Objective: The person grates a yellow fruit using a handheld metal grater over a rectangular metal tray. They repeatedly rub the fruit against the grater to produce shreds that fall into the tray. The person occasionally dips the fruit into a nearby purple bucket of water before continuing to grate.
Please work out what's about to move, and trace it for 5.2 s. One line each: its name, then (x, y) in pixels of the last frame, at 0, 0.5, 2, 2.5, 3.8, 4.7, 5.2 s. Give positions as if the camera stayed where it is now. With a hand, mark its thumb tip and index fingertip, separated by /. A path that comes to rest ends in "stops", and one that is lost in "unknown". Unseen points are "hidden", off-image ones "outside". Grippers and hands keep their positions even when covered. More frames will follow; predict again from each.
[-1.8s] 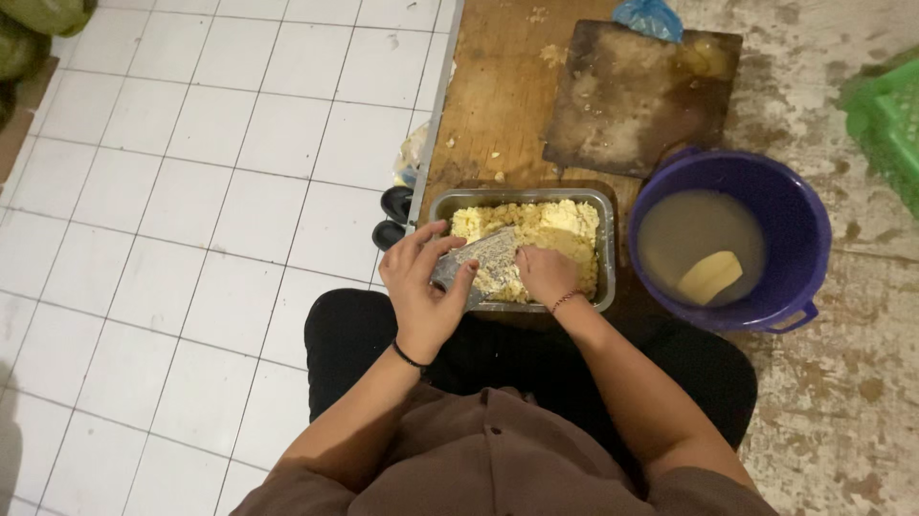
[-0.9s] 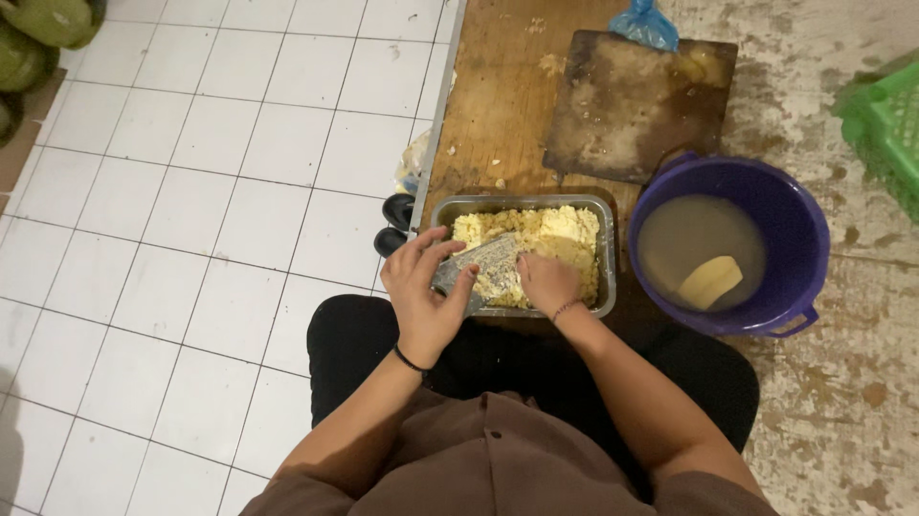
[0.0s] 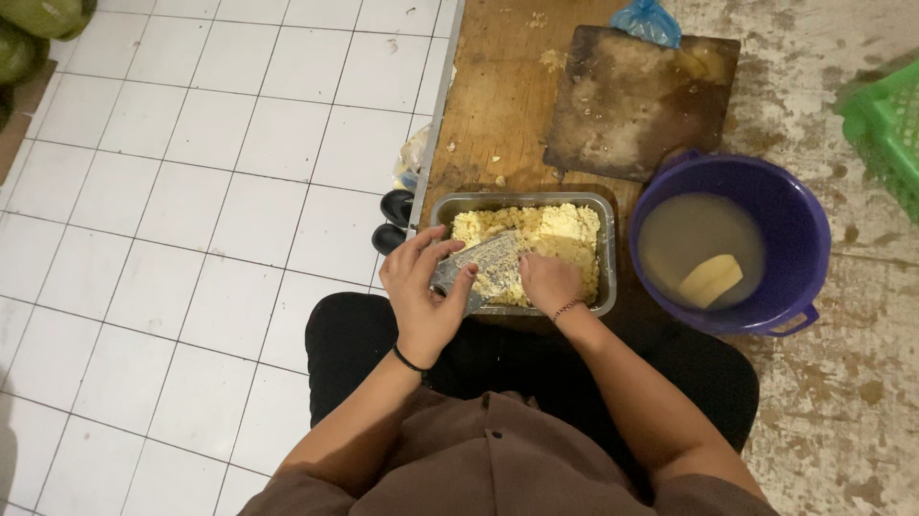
small peeled yellow fruit piece: hidden (539, 261) (518, 262) (546, 243) (701, 238) (670, 249) (655, 254)
right hand: (521, 259)/(527, 268) (533, 243)/(527, 246) (517, 254)/(526, 267) (550, 249)/(543, 248) (697, 228)/(704, 210) (652, 270)/(652, 263) (640, 247)/(652, 242)

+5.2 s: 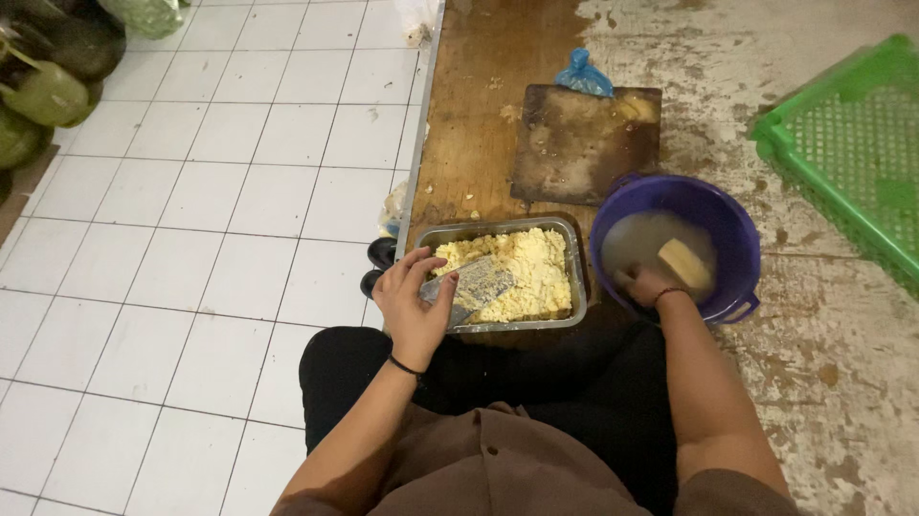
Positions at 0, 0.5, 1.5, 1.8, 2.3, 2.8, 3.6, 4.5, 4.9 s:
small peeled yellow fruit piece: (625, 277) (631, 266) (647, 256) (654, 248) (667, 237) (655, 258) (619, 248) (494, 282) (499, 285)
right hand: (610, 271)/(621, 266) (624, 257)/(646, 260) (637, 263)/(647, 253) (642, 253)/(660, 230) (658, 240)/(669, 241) (648, 264)/(659, 241) (617, 233)/(622, 237) (488, 278)/(498, 286) (493, 274)/(506, 289)

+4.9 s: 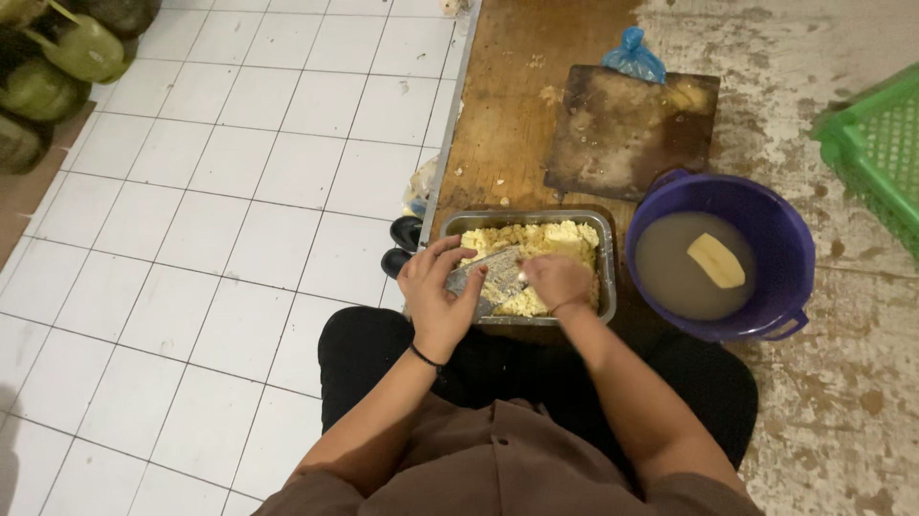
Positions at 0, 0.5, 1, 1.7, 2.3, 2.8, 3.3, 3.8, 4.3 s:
small peeled yellow fruit piece: (523, 274) (504, 284) (504, 282) hidden hidden hidden hidden hidden hidden
left hand: (482, 270)/(472, 256) (475, 271)/(467, 255) (478, 270)/(469, 253) (489, 261)/(479, 247) (484, 248)/(474, 232) (485, 251)/(474, 235) stops
right hand: (517, 262)/(529, 278) (500, 275)/(515, 283) (499, 279)/(514, 284) (525, 253)/(540, 267) (503, 259)/(516, 272) (500, 261)/(514, 271) (496, 262)/(513, 274) (490, 263)/(502, 272) (486, 269)/(501, 277)

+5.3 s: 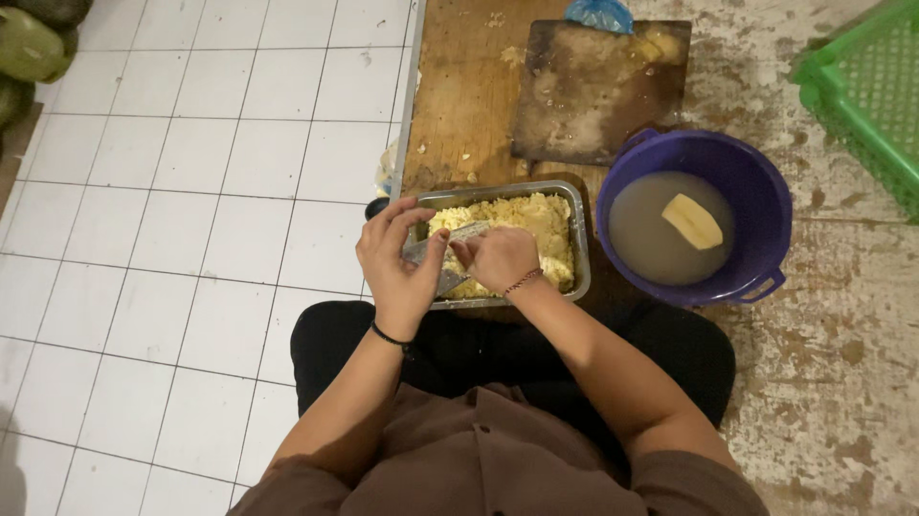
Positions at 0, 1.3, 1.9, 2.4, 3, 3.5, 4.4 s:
small peeled yellow fruit piece: hidden hidden hidden (512, 226) (479, 249) (507, 237) (474, 238)
left hand: (443, 234)/(429, 215) (437, 238)/(425, 222) (432, 236)/(421, 220) (440, 234)/(428, 217) (466, 204)/(449, 187) (457, 210)/(443, 192) (455, 233)/(443, 214)
right hand: (457, 243)/(476, 254) (491, 225)/(514, 245) (467, 240)/(489, 255) (511, 215)/(516, 224) (483, 248)/(488, 254) (506, 230)/(519, 243) (467, 238)/(489, 249)

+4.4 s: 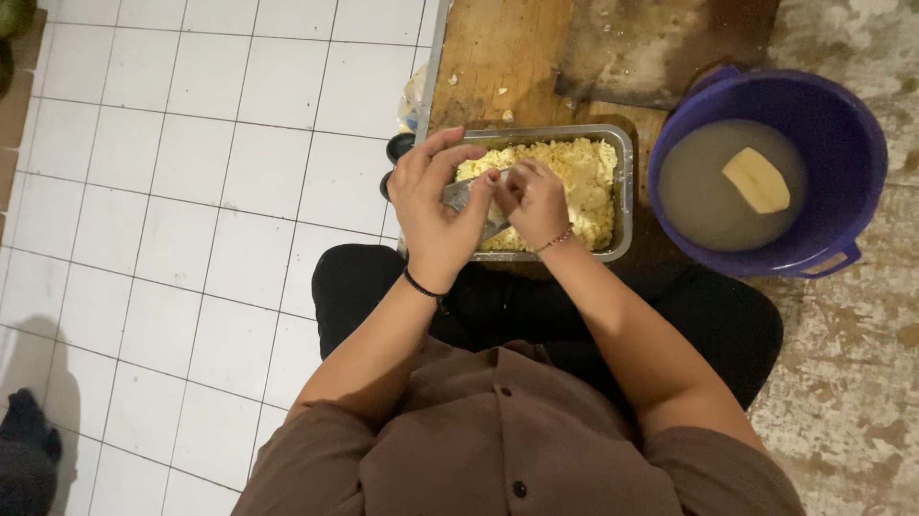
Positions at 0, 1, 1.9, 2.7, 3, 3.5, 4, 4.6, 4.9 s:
flat metal grater: (485, 205) (485, 200) (481, 206) (481, 205) (477, 204) (473, 203) (463, 202) (459, 202) (469, 200)
small peeled yellow fruit piece: (504, 183) (513, 187) (534, 183) hidden hidden hidden hidden hidden hidden
left hand: (488, 180)/(476, 158) (486, 183)/(474, 158) (461, 181)/(450, 162) (466, 179)/(457, 161) (460, 175)/(451, 155) (457, 174)/(448, 154) (447, 169)/(438, 150) stops
right hand: (497, 183)/(519, 197) (503, 185)/(524, 195) (510, 177)/(533, 184) (484, 182)/(501, 189) (489, 176)/(508, 189) (487, 177)/(503, 187) (475, 175)/(490, 183) (459, 191)/(480, 195) (488, 168)/(500, 180)

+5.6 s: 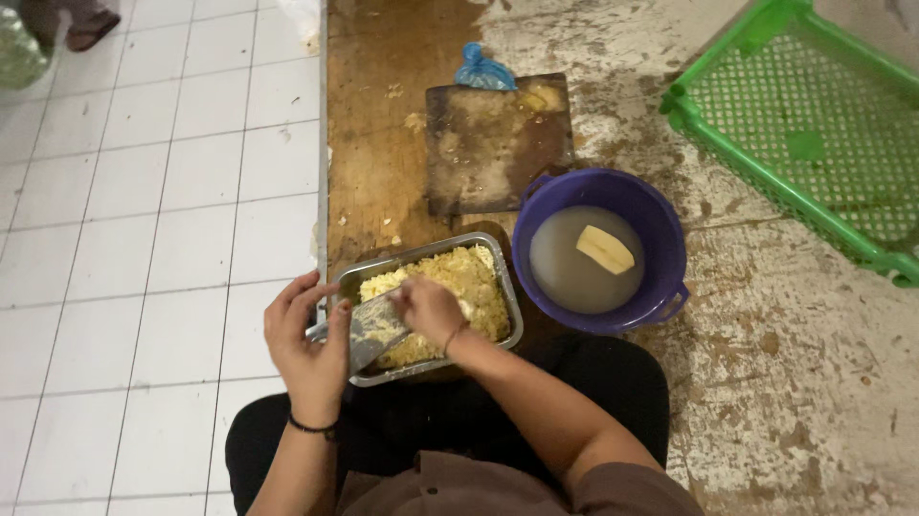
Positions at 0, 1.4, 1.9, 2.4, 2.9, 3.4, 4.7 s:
flat metal grater: (365, 328) (378, 323) (383, 322) (383, 324) (377, 326) (379, 325) (404, 318)
small peeled yellow fruit piece: hidden hidden hidden (422, 293) (405, 302) (407, 308) (470, 281)
left hand: (346, 303)/(334, 289) (366, 295)/(351, 282) (367, 295)/(353, 283) (361, 298)/(345, 288) (362, 295)/(347, 284) (364, 297)/(349, 287) (404, 300)/(388, 288)
right hand: (394, 300)/(408, 308) (404, 294)/(421, 298) (404, 292)/(422, 296) (418, 296)/(420, 292) (395, 302)/(408, 301) (402, 305)/(417, 304) (458, 281)/(470, 280)

